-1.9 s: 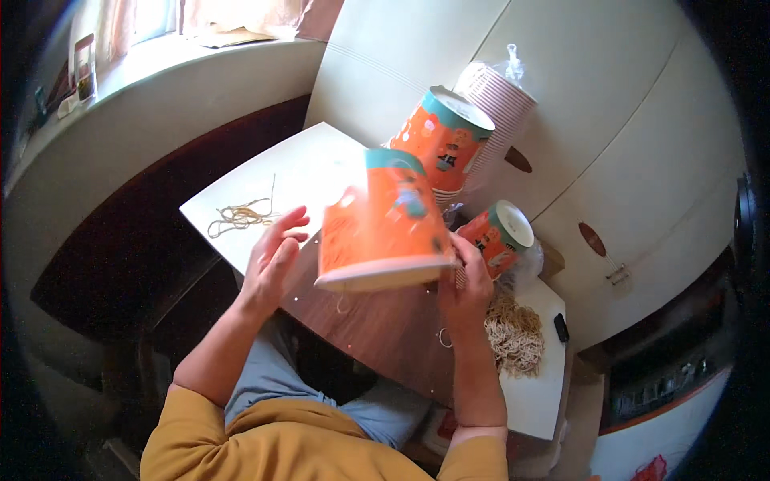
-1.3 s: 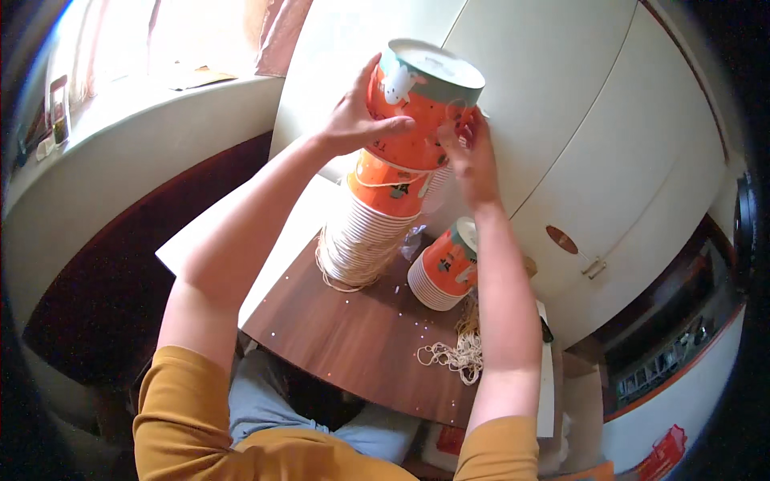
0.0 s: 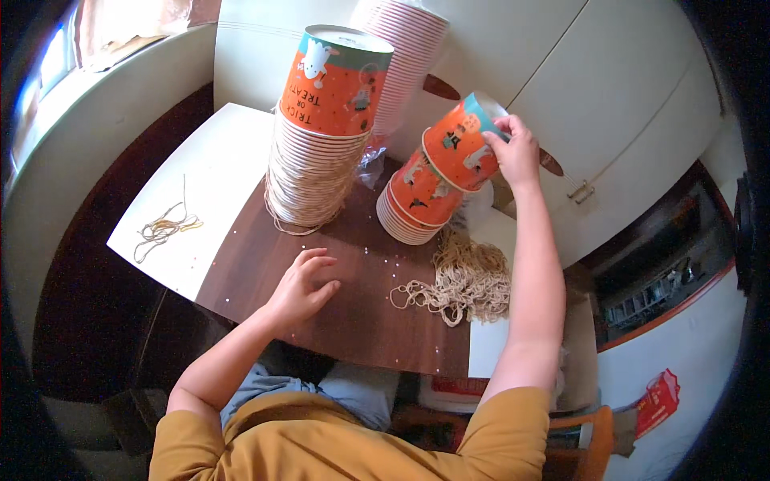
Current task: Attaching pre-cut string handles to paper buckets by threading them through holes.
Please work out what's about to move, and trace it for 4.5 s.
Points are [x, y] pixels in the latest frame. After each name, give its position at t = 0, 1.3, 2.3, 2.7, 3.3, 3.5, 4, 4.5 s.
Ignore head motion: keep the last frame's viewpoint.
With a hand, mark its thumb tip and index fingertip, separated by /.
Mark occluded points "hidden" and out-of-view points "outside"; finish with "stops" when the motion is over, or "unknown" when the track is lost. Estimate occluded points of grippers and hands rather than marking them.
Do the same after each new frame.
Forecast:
orange Halloween paper bucket: [464, 142] [337, 284] [338, 293] stops
beige string handle: hidden [401, 288] [470, 233] [468, 240] [408, 252] [407, 283] [332, 258] [315, 249]
left hand: [334, 286]/[331, 261] [284, 251]/[287, 237] [445, 263]/[439, 259] [449, 268]/[443, 264] [405, 231]/[392, 226] [401, 267]/[385, 259] [316, 253]/[313, 254] [294, 242]/[300, 238]
right hand: [487, 130]/[498, 126] [406, 309]/[407, 299] [497, 232]/[490, 236] [495, 240]/[486, 243] [475, 285]/[487, 248] [439, 254]/[409, 203] [333, 260]/[331, 258] [319, 251]/[324, 256]

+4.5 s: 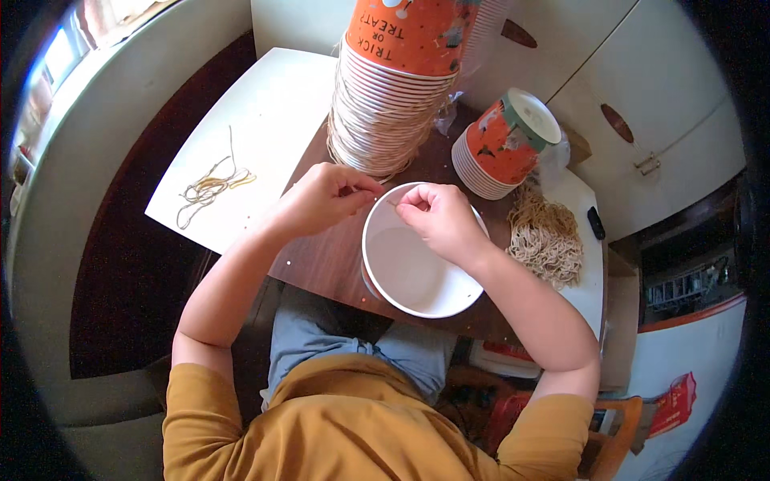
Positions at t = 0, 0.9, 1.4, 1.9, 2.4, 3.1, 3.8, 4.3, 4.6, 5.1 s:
orange Halloween paper bucket: [421, 255] [434, 250] [436, 243] [451, 227] [457, 243] [457, 243] [457, 243] [451, 232] [434, 223] [348, 202]
beige string handle: [393, 204] [483, 231] [418, 244] [423, 280] [401, 307] [410, 300] [410, 306] [399, 289] [385, 272] [348, 274]
left hand: [368, 197]/[376, 191] [377, 218]/[387, 213] [349, 245]/[356, 247] [385, 265]/[398, 247] [384, 283]/[398, 277] [395, 300]/[403, 291] [416, 303]/[416, 285] [390, 288]/[398, 283] [365, 276]/[375, 271] [337, 262]/[340, 261]
right hand: [399, 208]/[403, 213] [396, 212]/[398, 220] [434, 332]/[459, 244] [442, 285]/[452, 290] [418, 313]/[431, 308] [425, 314]/[432, 307] [431, 305]/[435, 302] [411, 291]/[417, 282] [396, 281]/[403, 272] [361, 272]/[346, 263]

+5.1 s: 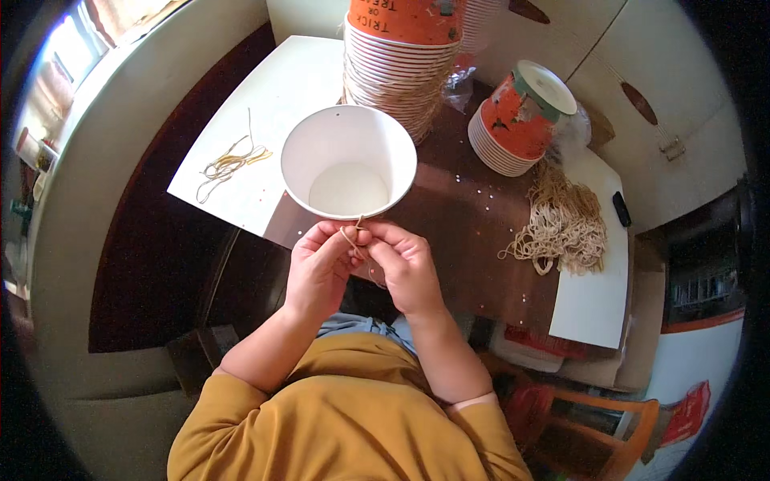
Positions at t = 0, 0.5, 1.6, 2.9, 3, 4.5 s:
orange Halloween paper bucket: [349, 164] [373, 168] [384, 171] [374, 188] [372, 188] [397, 193]
beige string handle: [355, 242] [357, 246] [380, 239] [410, 237] [410, 234] [392, 260]
left hand: [344, 229]/[347, 228] [350, 237]/[354, 231] [363, 249]/[365, 238] [415, 211]/[411, 207] [414, 211]/[410, 207] [387, 254]/[383, 247]
right hand: [368, 241]/[354, 231] [375, 239]/[360, 232] [399, 238]/[385, 232] [425, 249]/[414, 246] [426, 249]/[421, 244] [389, 264]/[403, 256]

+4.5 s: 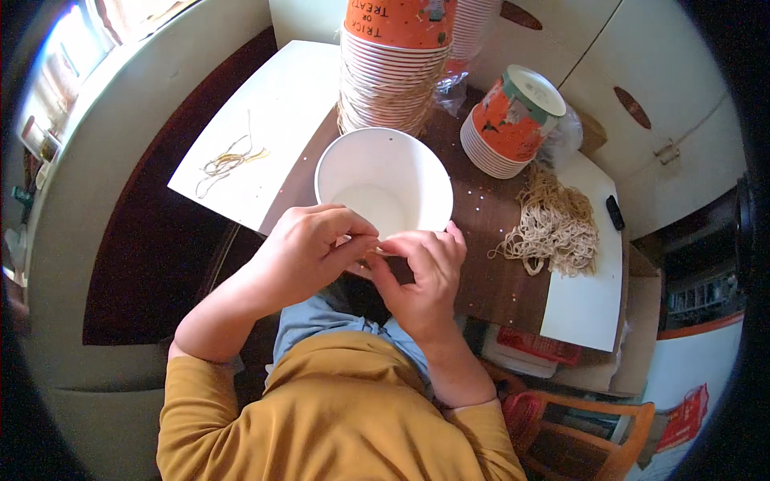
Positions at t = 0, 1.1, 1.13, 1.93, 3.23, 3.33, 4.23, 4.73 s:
orange Halloween paper bucket: [384, 189] [377, 200] [376, 199] [430, 204] [430, 204] [430, 204] [430, 204] [442, 211]
beige string handle: [378, 251] [355, 264] [355, 263] [439, 250] [405, 189] [406, 182] [413, 166] [403, 171]
left hand: [372, 244]/[369, 238] [350, 274]/[362, 235] [351, 275]/[364, 237] [368, 244]/[397, 215] [395, 195]/[412, 170] [398, 180]/[411, 151] [391, 151]/[398, 149] [393, 174]/[402, 174]
right hand: [376, 256]/[389, 248] [345, 273]/[356, 257] [346, 275]/[357, 260] [483, 273]/[493, 197] [409, 193]/[407, 182] [409, 188]/[406, 181] [414, 163]/[414, 167] [409, 175]/[410, 182]

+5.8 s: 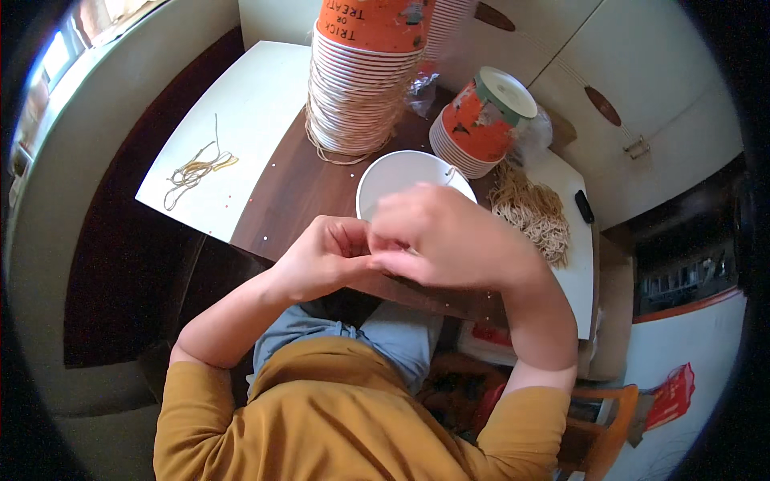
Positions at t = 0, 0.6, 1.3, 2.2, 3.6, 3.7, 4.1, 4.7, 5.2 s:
orange Halloween paper bucket: [415, 198] [415, 211] [365, 195] [354, 189] [359, 192] [360, 194] [359, 211] [375, 202] outside
beige string handle: [407, 251] [375, 245] [355, 254] [346, 247] [363, 208] [358, 204] [341, 203] [358, 224] [353, 140]
left hand: [382, 257]/[393, 251] [373, 252]/[380, 248] [351, 265]/[352, 258] [338, 266]/[336, 256] [354, 263]/[346, 260] [353, 263]/[343, 261] [304, 242]/[303, 248] [295, 256]/[311, 237] unknown
right hand: [382, 258]/[396, 248] [393, 267]/[397, 258] [366, 271]/[364, 254] [361, 256]/[347, 251] [349, 266]/[360, 249] [345, 268]/[357, 255] [345, 273]/[354, 274] [412, 161]/[415, 154] outside

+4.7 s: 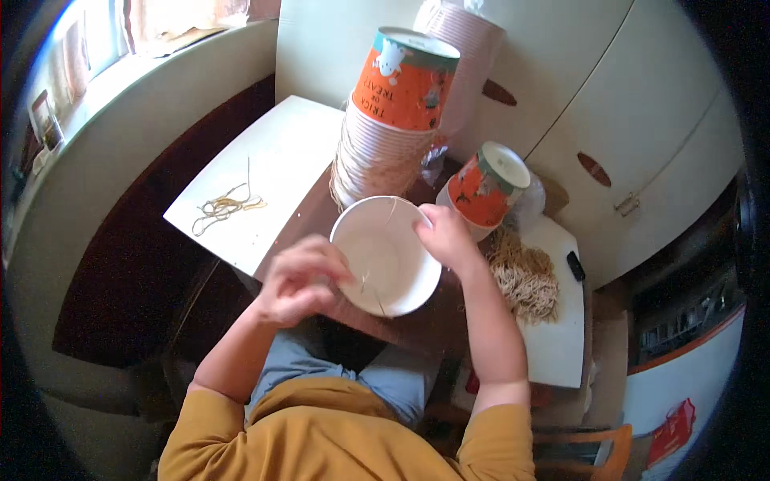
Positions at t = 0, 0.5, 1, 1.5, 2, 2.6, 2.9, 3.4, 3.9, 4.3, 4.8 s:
orange Halloween paper bucket: [385, 256] [410, 16] [410, 76] [407, 85] stops
orange Halloween paper bucket: [487, 184] [487, 184] [487, 184] [485, 178] [517, 152] [588, 121] [453, 231] [389, 274] [406, 271] stops
orange Halloween paper bucket: hidden hidden hidden hidden [500, 186] [517, 171] stops
beige string handle: [367, 274] [369, 202] [372, 134] hidden hidden hidden hidden hidden hidden hidden hidden
beige string handle: hidden hidden hidden hidden hidden hidden hidden [471, 302] [527, 254] [579, 217] [568, 216]
left hand: [321, 290]/[334, 277] [380, 74]/outside [411, 81]/[368, 36] [385, 229]/[376, 185] [387, 274]/[384, 245] [383, 270]/[382, 243] [386, 239]/[377, 211] [341, 243]/[345, 230] [394, 231]/[401, 202] [495, 195]/[495, 171] [560, 226]/[550, 220]
right hand: [417, 223]/[419, 217] [493, 79]/[494, 29] [426, 101]/[432, 82] [499, 180]/[511, 171] [533, 145]/[543, 137] [617, 131]/[624, 131] [521, 265]/[514, 262] [473, 313]/[476, 305] [543, 239]/[544, 238] [623, 174]/[619, 174] [582, 203]/[575, 200]

